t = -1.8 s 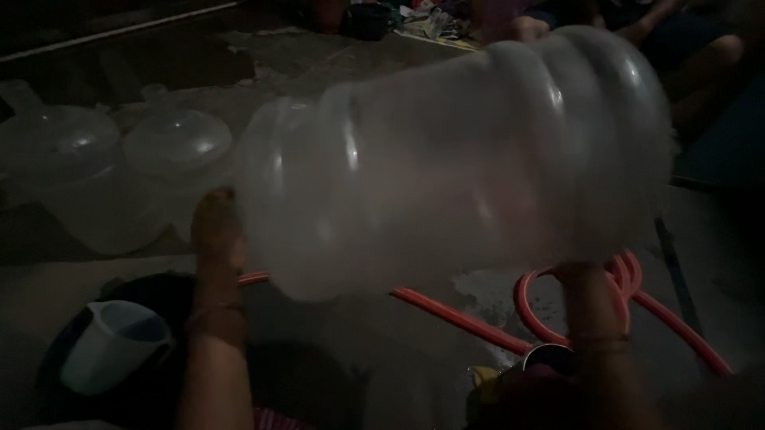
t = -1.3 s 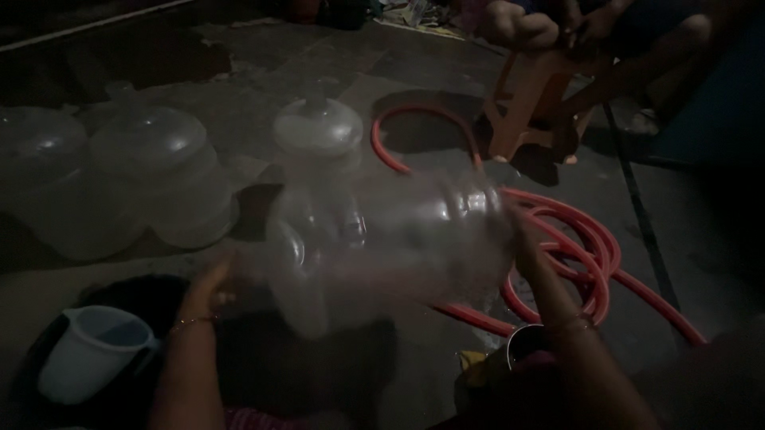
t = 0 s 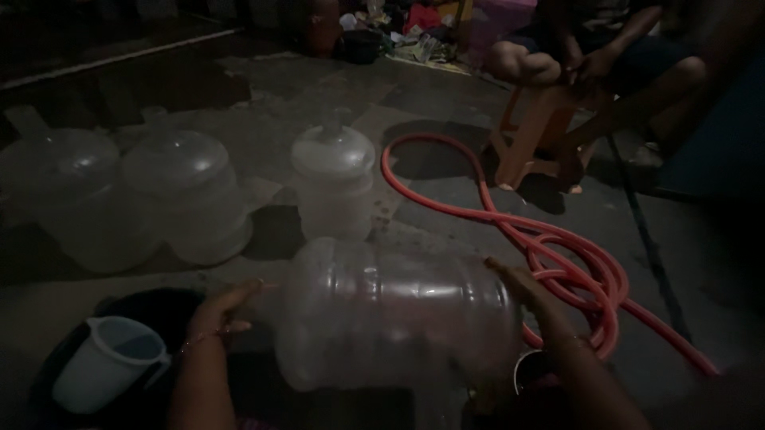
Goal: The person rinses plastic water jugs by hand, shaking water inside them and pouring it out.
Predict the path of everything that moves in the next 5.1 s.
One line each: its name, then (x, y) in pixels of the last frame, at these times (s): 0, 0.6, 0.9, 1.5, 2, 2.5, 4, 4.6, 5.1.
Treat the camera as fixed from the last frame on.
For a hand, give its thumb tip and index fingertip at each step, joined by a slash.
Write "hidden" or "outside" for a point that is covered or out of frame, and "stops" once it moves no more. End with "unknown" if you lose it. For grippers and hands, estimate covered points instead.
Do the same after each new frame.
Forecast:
large clear plastic water jug: (392, 317) (404, 225) (394, 293) (393, 205) (404, 335) (404, 202) (363, 244) (359, 323) (369, 315)
left hand: (258, 273)/(250, 279) (212, 231)/(216, 237) (254, 255)/(245, 273) (219, 233)/(222, 239) (272, 293)/(268, 304) (230, 234)/(239, 232) (227, 206)/(216, 187) (411, 264)/(384, 222) (263, 234)/(268, 224)
right hand: (493, 254)/(492, 261) (551, 219)/(526, 220) (499, 251)/(492, 259) (572, 219)/(535, 208) (498, 259)/(494, 274) (586, 209)/(549, 201) (513, 250)/(488, 262) (376, 290)/(390, 233) (370, 245)/(386, 230)

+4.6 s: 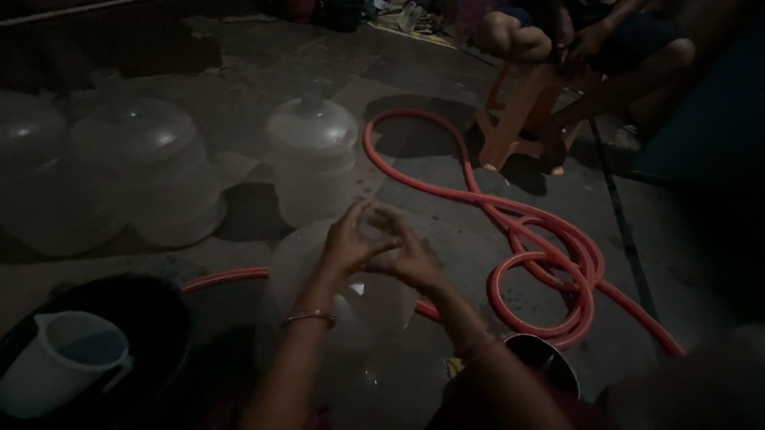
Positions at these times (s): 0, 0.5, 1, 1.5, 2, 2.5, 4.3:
large clear plastic water jug: (343, 301) (355, 293) (325, 197) (332, 312) (366, 224) (390, 207) (382, 225)
left hand: (398, 240)/(371, 196) (239, 207)/(245, 196) (167, 210)/(165, 203) (250, 263)/(241, 264) (264, 210)/(224, 181) (257, 216)/(227, 198) (262, 223)/(256, 211)
right hand: (362, 267)/(377, 207) (356, 220)/(372, 204) (534, 161)/(535, 152) (472, 288)/(476, 290) (523, 233)/(520, 237) (526, 226)/(518, 233) (527, 249)/(532, 244)

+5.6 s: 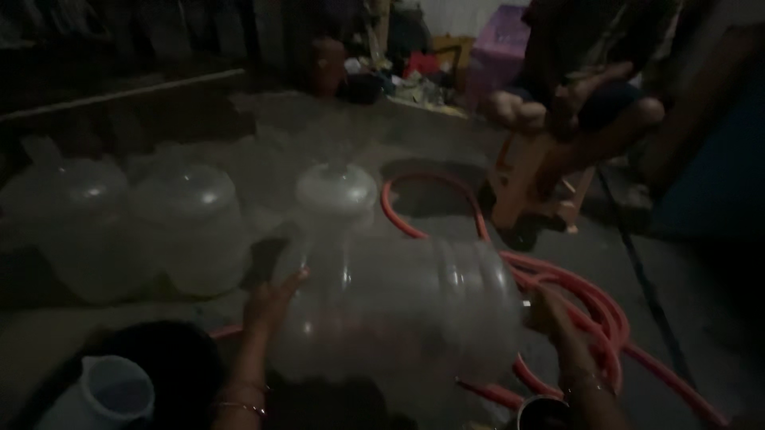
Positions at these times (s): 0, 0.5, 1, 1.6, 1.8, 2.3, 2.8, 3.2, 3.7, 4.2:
large clear plastic water jug: (397, 311) (399, 324) (392, 321) (389, 301) (403, 251) (391, 346) (387, 324) (387, 329) stops
left hand: (306, 275)/(287, 282) (306, 276)/(283, 294) (302, 276)/(282, 291) (283, 271)/(269, 271) (251, 260)/(249, 248) (306, 289)/(285, 315) (302, 279)/(270, 297) (304, 285)/(272, 304) (304, 283)/(277, 305) (303, 284)/(271, 300)
right hand: (536, 288)/(529, 299) (523, 290)/(519, 302) (521, 293)/(512, 305) (534, 287)/(524, 299) (528, 287)/(530, 279) (516, 308)/(514, 322) (522, 295)/(513, 311) (516, 301)/(506, 317) (522, 303)/(514, 320) (520, 304)/(512, 323)

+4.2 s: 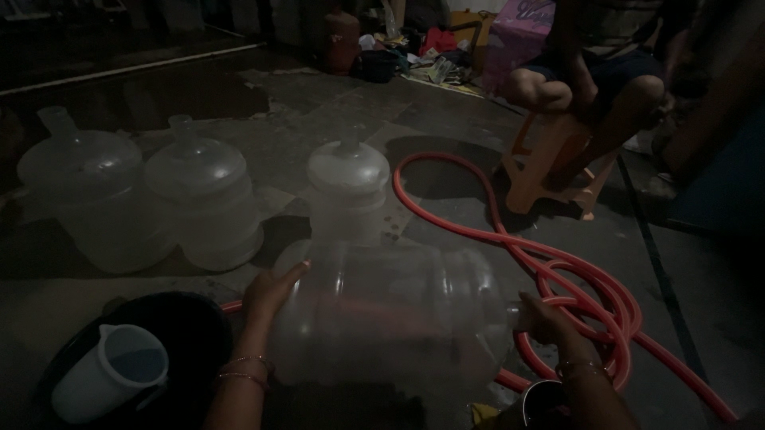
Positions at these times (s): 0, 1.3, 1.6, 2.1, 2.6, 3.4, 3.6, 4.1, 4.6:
large clear plastic water jug: (391, 314) (408, 227) (400, 272) (408, 225) (388, 288) (396, 306) (408, 221) (392, 313) (392, 249)
left hand: (307, 266)/(275, 281) (266, 246)/(261, 221) (282, 240)/(281, 240) (267, 234)/(273, 224) (293, 241)/(265, 250) (297, 255)/(275, 276) (259, 233)/(262, 222) (306, 260)/(281, 277) (297, 234)/(262, 220)
right hand: (526, 290)/(517, 309) (550, 257)/(541, 265) (534, 267)/(524, 281) (553, 250)/(539, 254) (525, 263)/(515, 275) (528, 274)/(520, 285) (550, 258)/(543, 258) (527, 280)/(515, 284) (531, 271)/(525, 267)

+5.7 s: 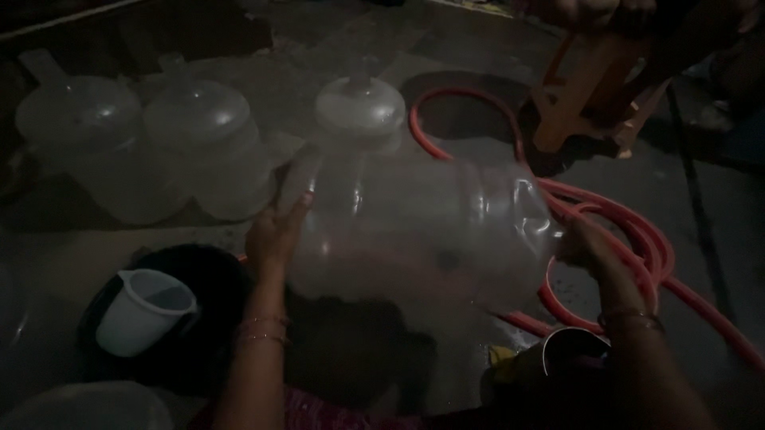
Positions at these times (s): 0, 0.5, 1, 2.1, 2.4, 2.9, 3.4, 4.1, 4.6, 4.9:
large clear plastic water jug: (418, 233) (427, 133) (423, 247) (413, 286) (432, 161) (413, 226) (419, 205) (398, 286) (422, 144) (403, 192)
left hand: (309, 203)/(276, 215) (248, 201)/(227, 161) (314, 214)/(296, 243) (329, 232)/(296, 252) (203, 170)/(245, 146) (323, 225)/(289, 201) (281, 197)/(284, 199) (320, 236)/(289, 243) (285, 194)/(250, 132) (299, 192)/(269, 168)
right hand: (589, 240)/(596, 241) (606, 188)/(595, 201) (577, 249)/(587, 247) (562, 239)/(553, 243) (582, 205)/(572, 204) (543, 231)/(540, 231) (569, 214)/(559, 210) (531, 258)/(527, 257) (559, 199)/(557, 192) (547, 212)/(549, 199)

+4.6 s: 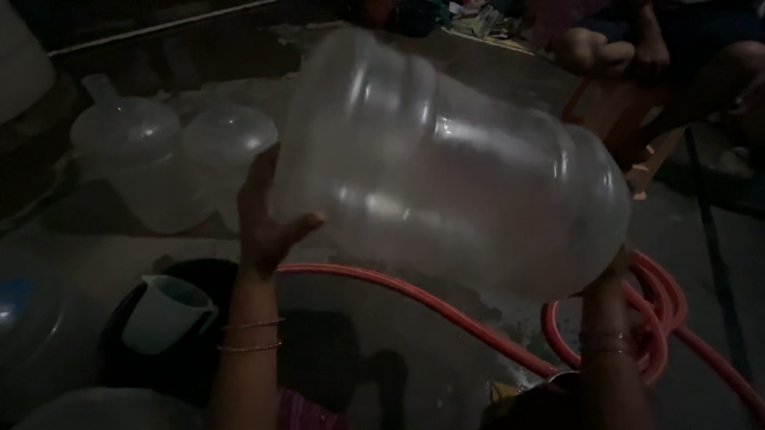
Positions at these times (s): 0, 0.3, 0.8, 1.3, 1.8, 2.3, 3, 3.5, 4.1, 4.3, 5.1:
large clear plastic water jug: (447, 167) (424, 211) (428, 224) (452, 195) (428, 252) (442, 228) (457, 172) (416, 291) (454, 184) (437, 223) (450, 190)
left hand: (316, 210)/(288, 149) (325, 206)/(298, 180) (320, 216)/(312, 206) (335, 239)/(308, 185) (318, 232)/(309, 237) (337, 233)/(321, 204) (312, 235)/(282, 180) (336, 236)/(308, 241) (347, 242)/(298, 178) (343, 225)/(309, 198) (350, 234)/(305, 173)
right hand: (581, 230)/(578, 222) (567, 241)/(570, 228) (579, 231)/(569, 246) (583, 224)/(575, 236) (580, 241)/(573, 250) (595, 228)/(589, 233) (663, 217)/(633, 208) (604, 223)/(582, 223) stops

